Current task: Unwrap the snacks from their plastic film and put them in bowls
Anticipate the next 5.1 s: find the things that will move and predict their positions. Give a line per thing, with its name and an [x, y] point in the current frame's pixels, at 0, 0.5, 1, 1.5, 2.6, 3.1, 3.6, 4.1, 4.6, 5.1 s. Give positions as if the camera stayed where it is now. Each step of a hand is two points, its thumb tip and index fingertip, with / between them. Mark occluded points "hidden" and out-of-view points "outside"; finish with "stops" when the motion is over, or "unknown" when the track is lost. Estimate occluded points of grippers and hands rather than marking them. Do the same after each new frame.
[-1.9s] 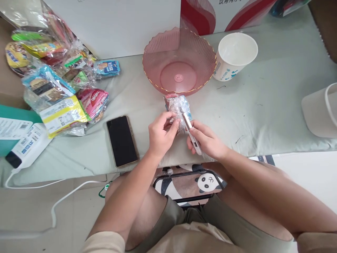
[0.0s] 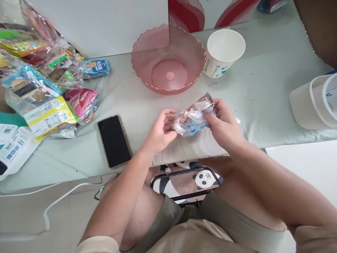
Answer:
brown snack bar with small blue packet: [195, 117] [197, 108] [192, 120] [179, 115] [186, 117] [191, 112] [192, 111] [213, 94] [175, 67] [175, 67]
clear plastic film: [191, 119] [184, 112] [183, 139] [185, 129] [186, 121] [191, 110] [189, 106] [132, 92] [105, 88] [170, 120]
left hand: [175, 134]/[176, 114] [171, 123]/[161, 119] [177, 124]/[174, 118] [180, 128]/[170, 120] unknown
right hand: [201, 112]/[203, 106] [204, 108]/[208, 101] [197, 106]/[198, 105] [193, 109]/[198, 111] [188, 120]/[185, 118] [175, 121]/[184, 113] [180, 117]/[185, 111] [194, 105]/[199, 94] [186, 87]/[190, 75] [207, 90]/[206, 97]

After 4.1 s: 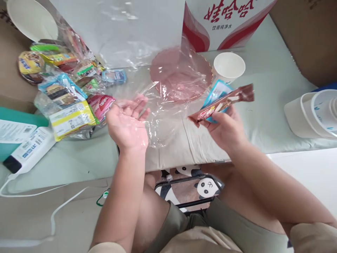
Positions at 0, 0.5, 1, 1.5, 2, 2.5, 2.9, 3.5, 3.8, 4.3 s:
brown snack bar with small blue packet: [220, 103] [185, 79] stops
clear plastic film: [155, 98] [131, 94] [184, 124] [185, 115] [184, 106] [183, 141] [178, 148] [193, 128] [196, 139] [192, 126]
left hand: [122, 103]/[127, 105] [108, 104]/[112, 102] [142, 106]/[147, 113] [157, 108]/[143, 93] [148, 113]/[148, 108] [150, 107]/[145, 110] [172, 123]/[167, 117] [187, 125]/[186, 122] [180, 118]/[183, 127] [186, 127]/[178, 109]
right hand: [207, 111]/[211, 102] [201, 96]/[203, 87] [219, 99]/[216, 105] [232, 101]/[226, 99] [217, 119]/[222, 104] [219, 131]/[213, 124] [190, 154]/[188, 157] [201, 124]/[196, 117] [209, 127]/[203, 135] [196, 129]/[200, 118]

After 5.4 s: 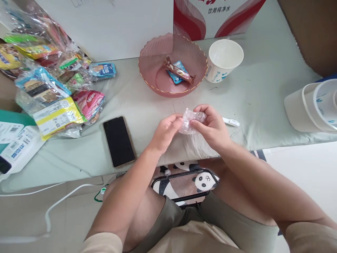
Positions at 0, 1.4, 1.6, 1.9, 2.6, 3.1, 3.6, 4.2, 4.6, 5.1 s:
white utility knife: [227, 122] [227, 122] [227, 122] [227, 122] [227, 122] [227, 122] [215, 119] [190, 126] [187, 131] [187, 131]
blue snack packet with biscuit pack: [43, 87] [43, 87] [43, 87] [43, 87] [136, 91] [185, 114] [172, 112] [177, 118] [173, 115] [155, 105]
clear plastic film: [42, 89] [42, 89] [42, 89] [42, 89] [135, 91] [185, 114] [173, 113] [177, 120] [174, 117] [156, 107]
left hand: [188, 121]/[187, 123] [161, 109]/[162, 112] [108, 100]/[108, 103] [13, 128]/[3, 132] [73, 99]/[77, 107] [176, 113]/[173, 112] [175, 113]/[163, 102] [181, 121]/[173, 107] [176, 117]/[168, 104] [155, 105]/[144, 97]

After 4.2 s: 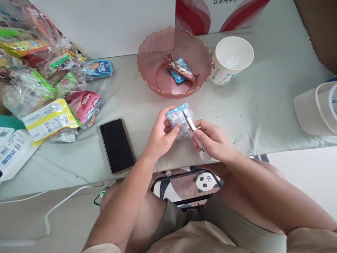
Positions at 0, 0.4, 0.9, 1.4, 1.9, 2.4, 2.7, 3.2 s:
white utility knife: [193, 129] [190, 134] [190, 134] [201, 132] [214, 131] [232, 128] stops
blue snack packet with biscuit pack: [180, 121] [176, 118] [156, 108] [179, 129] [186, 136] [181, 126] [169, 122] [198, 128]
clear plastic film: [180, 123] [177, 120] [157, 109] [179, 130] [201, 126] [184, 112] [164, 114] [197, 124]
left hand: [185, 125]/[176, 109] [179, 121]/[170, 106] [156, 108]/[144, 98] [171, 123]/[179, 112] [186, 128]/[194, 124] [181, 117]/[182, 117] [163, 110]/[162, 112] [192, 130]/[178, 120]
right hand: [189, 131]/[189, 136] [186, 137]/[194, 151] [190, 138]/[199, 148] [196, 137]/[192, 124] [218, 107]/[215, 111] [197, 133]/[192, 134] [186, 159]/[185, 161] [188, 133]/[192, 129]

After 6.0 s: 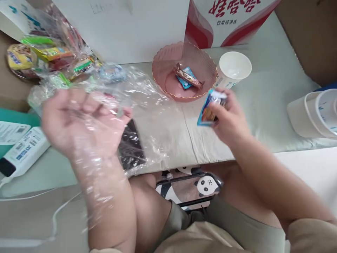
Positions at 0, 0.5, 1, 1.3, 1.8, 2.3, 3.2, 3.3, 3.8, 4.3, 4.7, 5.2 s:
blue snack packet with biscuit pack: [212, 108] [183, 85] stops
clear plastic film: hidden [138, 131] [206, 95] [207, 84] [209, 108] [213, 110] [215, 121] [216, 121] [208, 123] [199, 125] [190, 113] [190, 125]
right hand: [202, 102]/[211, 91] [173, 113]/[174, 90] [232, 106]/[235, 115] [237, 105]/[233, 114] [252, 103]/[241, 110] [254, 102]/[246, 110] [257, 100]/[252, 109] [260, 100]/[255, 108] [260, 100]/[254, 109] [255, 106]/[250, 99] [234, 122]/[230, 115] [235, 121]/[234, 116]

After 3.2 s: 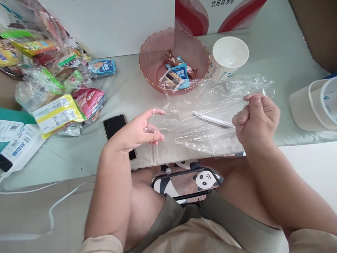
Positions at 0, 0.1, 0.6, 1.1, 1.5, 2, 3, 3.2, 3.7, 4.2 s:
clear plastic film: [205, 116] [205, 116] [196, 118] [185, 120] [177, 108] [176, 120] [193, 118] [191, 122] [190, 130] [185, 125]
left hand: [167, 139]/[168, 116] [165, 143]/[167, 123] [132, 92]/[157, 119] [149, 112]/[135, 89] [135, 108]/[136, 101] [128, 94]/[111, 87] [189, 122]/[183, 119] [184, 120]/[182, 116] [178, 126]/[182, 133] [179, 123]/[173, 108]
right hand: [250, 92]/[246, 102] [253, 91]/[249, 101] [253, 92]/[248, 102] [246, 98]/[244, 91] [226, 116]/[222, 109] [226, 115]/[226, 109] [197, 121]/[196, 119] [197, 124]/[192, 118] [212, 125]/[201, 136] [193, 126]/[201, 103]

